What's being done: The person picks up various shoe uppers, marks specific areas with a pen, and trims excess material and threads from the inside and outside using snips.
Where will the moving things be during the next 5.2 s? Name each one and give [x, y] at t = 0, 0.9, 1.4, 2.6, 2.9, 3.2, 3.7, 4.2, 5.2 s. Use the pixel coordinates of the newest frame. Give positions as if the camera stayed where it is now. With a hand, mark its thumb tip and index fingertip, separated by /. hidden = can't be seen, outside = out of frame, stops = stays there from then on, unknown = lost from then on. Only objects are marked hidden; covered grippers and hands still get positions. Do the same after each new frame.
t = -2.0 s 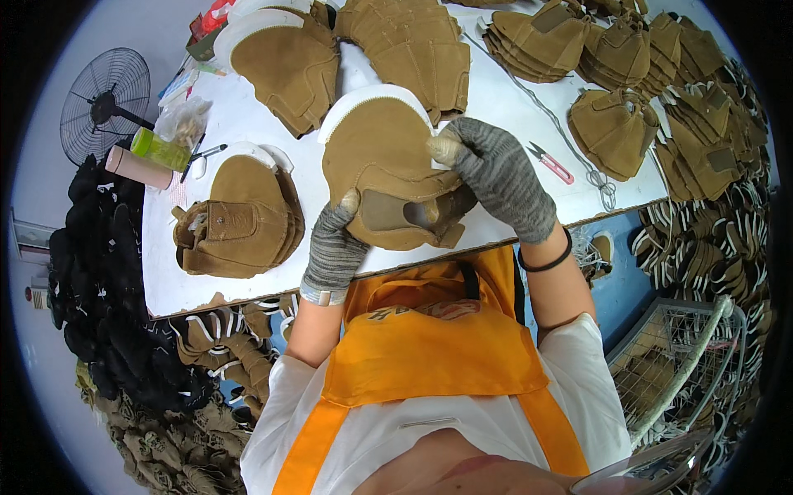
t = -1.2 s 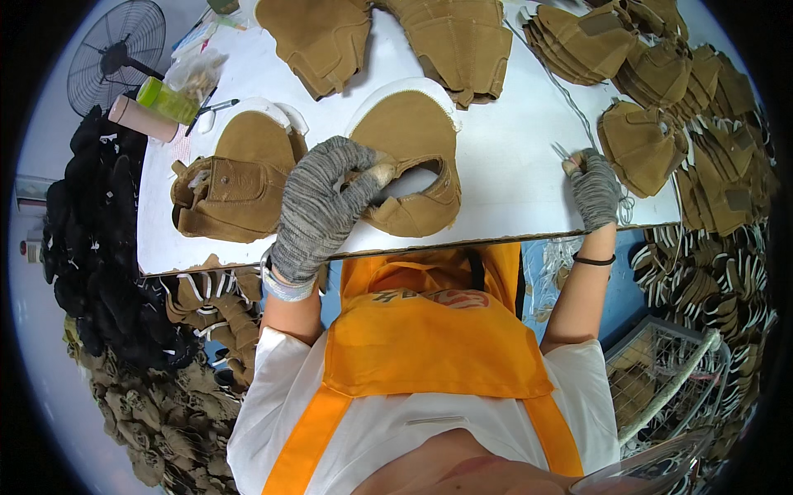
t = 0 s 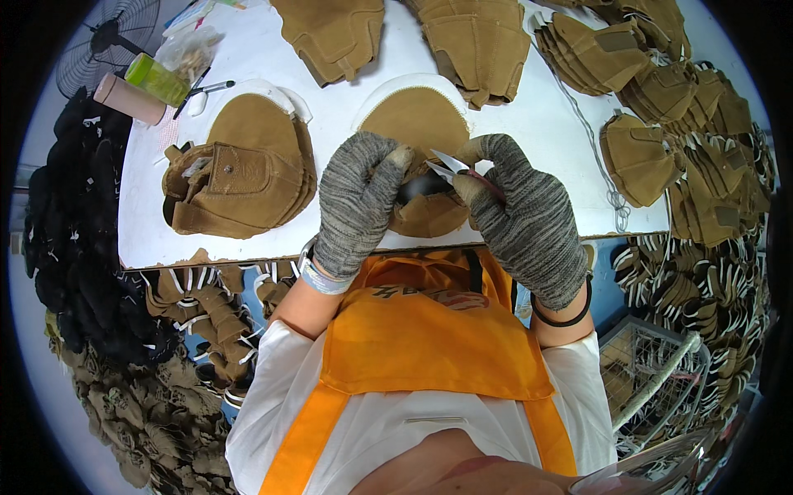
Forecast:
pink thread snips: [466, 176] [470, 179] [469, 178] [449, 174] [444, 172] [447, 171] [441, 174] [453, 160] [500, 160]
left hand: [401, 154]/[399, 156] [402, 156]/[404, 158] [402, 156]/[404, 159] [407, 158]/[408, 164] [406, 154]/[411, 166] [400, 157]/[404, 164] [400, 161]/[399, 163] [401, 164]/[401, 170] [435, 204]/[417, 183]
right hand: [465, 183]/[468, 157] [466, 187]/[474, 159] [467, 188]/[473, 160] [463, 175]/[458, 132] [450, 198]/[447, 148] [453, 194]/[451, 148] [453, 192]/[444, 157] [433, 187]/[451, 147] [474, 176]/[476, 137]

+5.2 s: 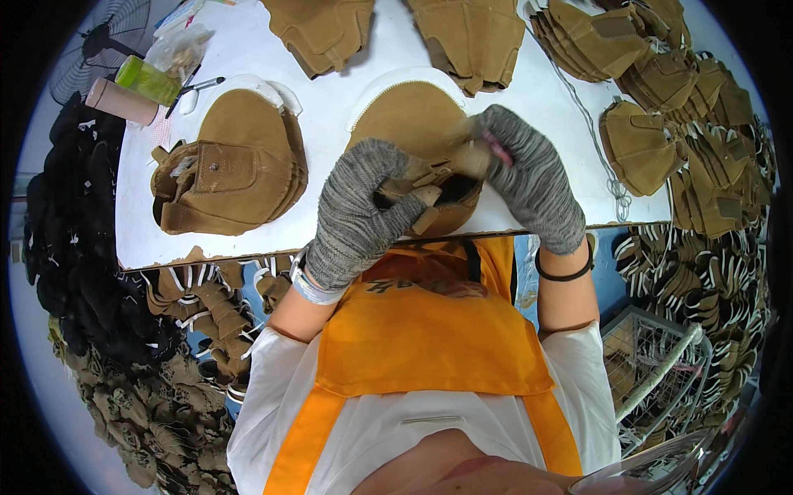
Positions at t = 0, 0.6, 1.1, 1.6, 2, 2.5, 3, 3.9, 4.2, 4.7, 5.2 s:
brown boot upper with white toe edge: [411, 146] [430, 154] [437, 168] [430, 178] [428, 176] [430, 175] [424, 175] [423, 171] stops
pink thread snips: [494, 147] [519, 131] [491, 212] [476, 241] [473, 243] [469, 249] [475, 230] [466, 235] [463, 228] [467, 233] [477, 227]
left hand: [427, 195]/[408, 173] [437, 229]/[444, 213] [432, 266]/[437, 246] [433, 286]/[442, 272] [437, 285]/[444, 274] [436, 290]/[443, 280] [432, 283]/[443, 270] [430, 274]/[446, 268] stops
right hand: [468, 164]/[469, 124] [480, 151]/[479, 115] [500, 232]/[486, 186] [492, 257]/[469, 218] [486, 267]/[469, 224] [476, 270]/[461, 227] [486, 249]/[472, 214] [479, 251]/[470, 215] [478, 248]/[469, 212] [482, 249]/[471, 215] [489, 245]/[476, 209]

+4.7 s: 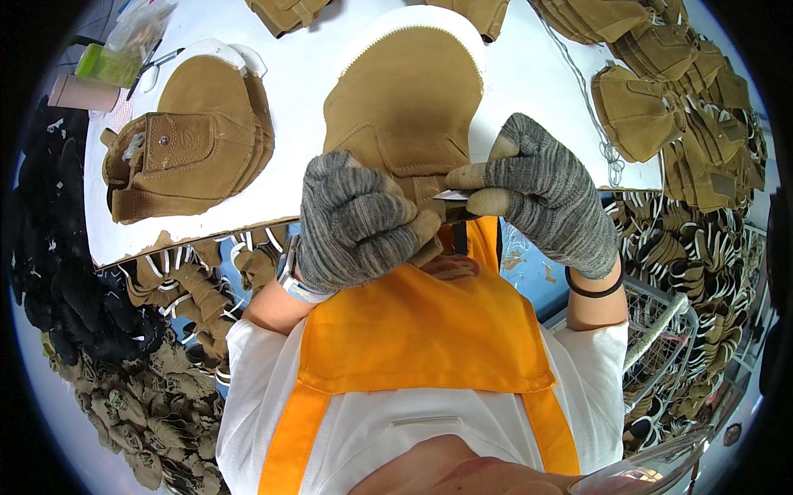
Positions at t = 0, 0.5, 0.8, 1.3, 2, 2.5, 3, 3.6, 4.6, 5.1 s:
brown boot upper with white toe edge: [404, 124] [403, 123] [403, 121] [406, 122] [413, 117] [398, 113] [437, 101] [433, 79] [310, 68] [156, 128]
pink thread snips: [458, 196] [469, 188] [466, 188] [499, 155] [554, 108] [552, 102] stops
left hand: [413, 235]/[431, 232] [418, 239]/[429, 229] [419, 236]/[429, 225] [417, 234]/[426, 223] [403, 154]/[398, 114] [313, 138]/[312, 117] [304, 160]/[300, 125] [323, 153]/[326, 80] [187, 305]/[114, 145] [126, 240]/[125, 193]
right hand: [473, 213]/[460, 174] [482, 208]/[465, 167] [478, 201]/[457, 168] [487, 183]/[466, 139] [542, 108]/[555, 103] [488, 134]/[457, 131] [506, 160]/[486, 107] [492, 139]/[478, 97] [401, 93]/[398, 24] [191, 93]/[198, 69]

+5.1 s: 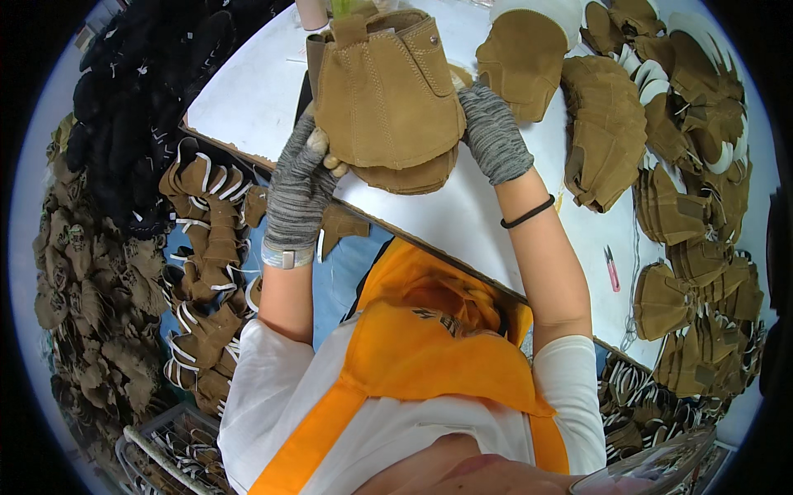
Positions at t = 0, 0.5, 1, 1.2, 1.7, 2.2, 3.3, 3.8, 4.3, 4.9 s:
brown boot upper with white toe edge: [387, 93] [395, 127] [398, 116] [403, 115] [410, 113] [407, 121] stops
brown boot upper with white toe edge: [525, 59] [525, 59] [525, 59] [525, 59] [523, 60] [588, 120] [586, 151] [565, 196] [591, 190] [594, 194]
left hand: [317, 136]/[326, 105] [338, 156]/[334, 124] [416, 156]/[353, 65] [423, 158]/[378, 96] [417, 159]/[362, 101] [470, 239]/[437, 169] [569, 210]/[564, 190] [530, 166]/[560, 174] [536, 173]/[566, 173] [524, 159]/[561, 170]
right hand: [437, 101]/[442, 88] [450, 113]/[446, 106] [423, 83]/[420, 70] [428, 106]/[424, 86] [523, 111]/[518, 94] [627, 174]/[635, 156] [621, 239]/[642, 221] [639, 279]/[625, 259] [629, 287]/[608, 281] [621, 281]/[603, 279]

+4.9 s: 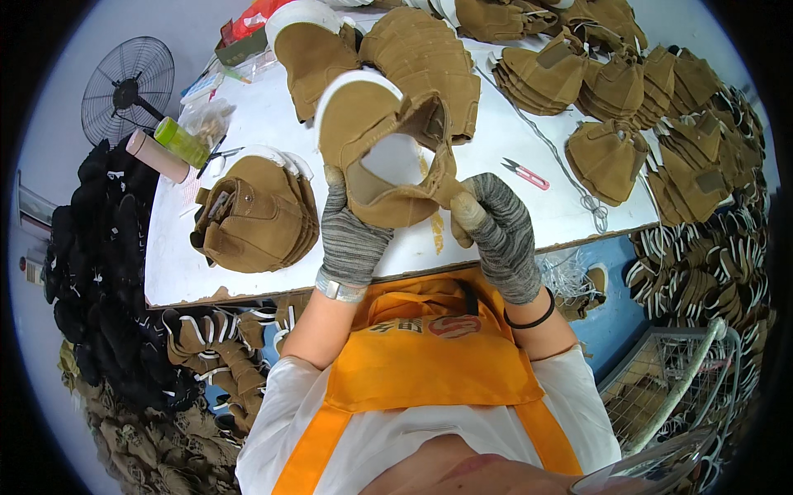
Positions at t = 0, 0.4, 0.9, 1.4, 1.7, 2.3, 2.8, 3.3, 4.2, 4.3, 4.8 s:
brown boot upper with white toe edge: [384, 148] [365, 145] [382, 166] [371, 170] [338, 180] [210, 196] [221, 190] [210, 206] [228, 205] [226, 205] [236, 200]
nested stack of brown boot uppers: [269, 223] [269, 223] [269, 223] [269, 223] [269, 223] [269, 223] [269, 223] [269, 223] [259, 227] [252, 229] [260, 228]
left hand: [326, 174]/[365, 151] [329, 186]/[353, 156] [328, 182]/[352, 161] [328, 190]/[359, 168] [265, 205]/[298, 182] [223, 253]/[203, 231] [222, 244]/[206, 223] [206, 228]/[179, 181] [222, 147]/[221, 149] [221, 146]/[219, 144] [225, 145]/[214, 143]
right hand: [461, 196]/[455, 206] [463, 169]/[469, 153] [489, 169]/[478, 159] [461, 173]/[435, 179] [416, 167]/[399, 154] [240, 147]/[254, 156] [268, 150]/[276, 148] [253, 135]/[249, 118] [248, 212]/[231, 187] [253, 229]/[228, 202] [266, 232]/[251, 217]

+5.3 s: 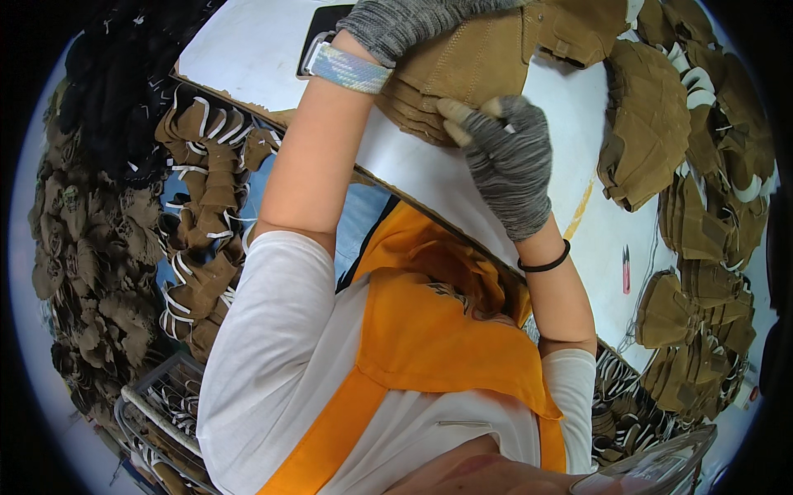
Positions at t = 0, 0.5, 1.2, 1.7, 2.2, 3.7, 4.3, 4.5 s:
brown boot upper with white toe edge: [456, 59] [449, 56] [448, 64] [468, 64] [485, 64] [493, 65] stops
brown boot upper with white toe edge: [580, 27] [580, 27] [580, 27] [580, 27] [580, 27] [620, 180] [607, 200] [603, 185]
nested stack of brown boot uppers: [428, 99] [422, 97] [434, 101] [441, 99] [473, 98] [501, 98] stops
left hand: [513, 0]/outside outside [526, 3]/outside outside [485, 63]/[471, 2] [616, 222]/[602, 197] [604, 232]/[580, 214] [597, 219]/[580, 197]
right hand: [452, 121]/[447, 100] [455, 87]/[467, 75] [465, 90]/[483, 82] [446, 128]/[477, 105] [575, 78]/[603, 64] [618, 264]/[633, 251] [600, 245]/[616, 241] [604, 248]/[622, 249]

